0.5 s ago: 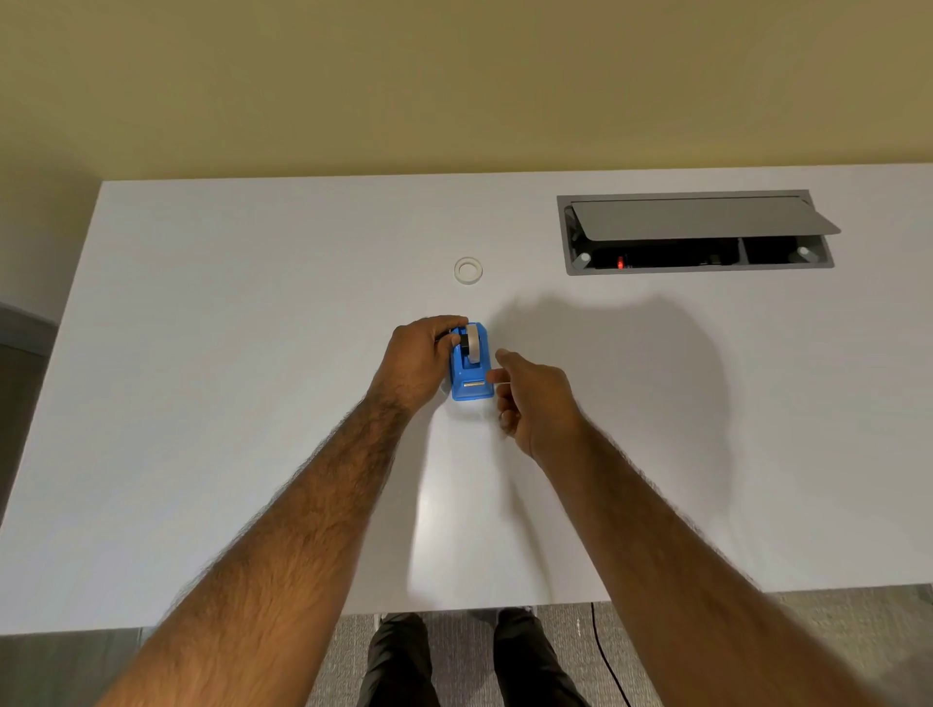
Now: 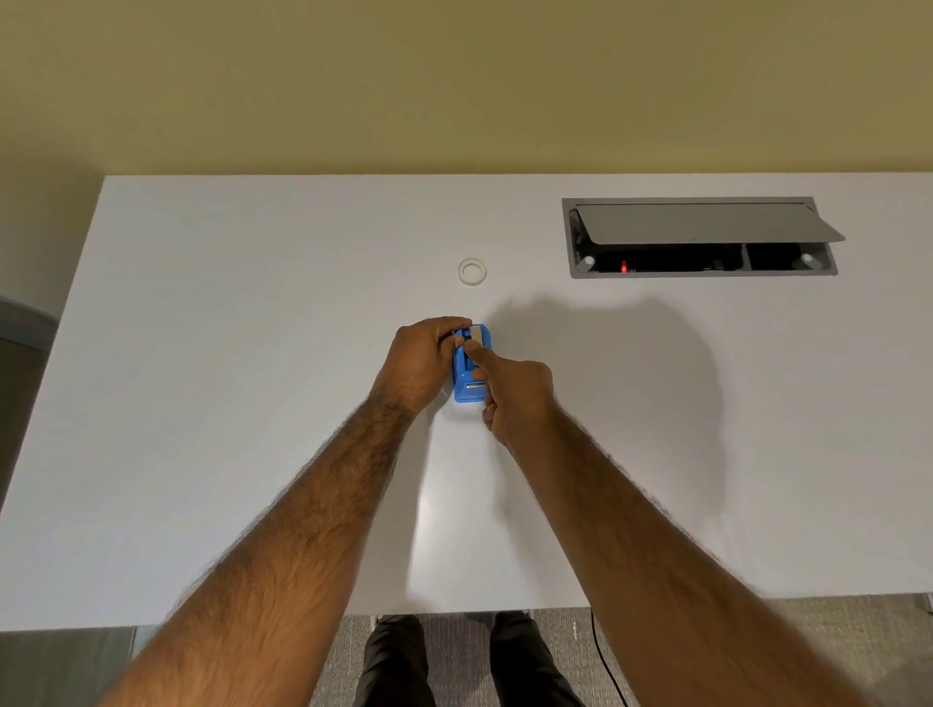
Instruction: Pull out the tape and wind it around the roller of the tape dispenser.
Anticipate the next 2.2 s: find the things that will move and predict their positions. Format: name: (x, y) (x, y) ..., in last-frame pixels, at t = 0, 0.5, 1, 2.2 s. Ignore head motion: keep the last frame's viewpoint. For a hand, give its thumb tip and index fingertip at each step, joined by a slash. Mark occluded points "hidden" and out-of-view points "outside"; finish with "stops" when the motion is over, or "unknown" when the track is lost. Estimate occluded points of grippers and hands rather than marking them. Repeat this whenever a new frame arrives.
right hand: (465, 337)/(479, 369) (472, 361)/(482, 369) (479, 378)/(481, 388) (476, 388)/(473, 400)

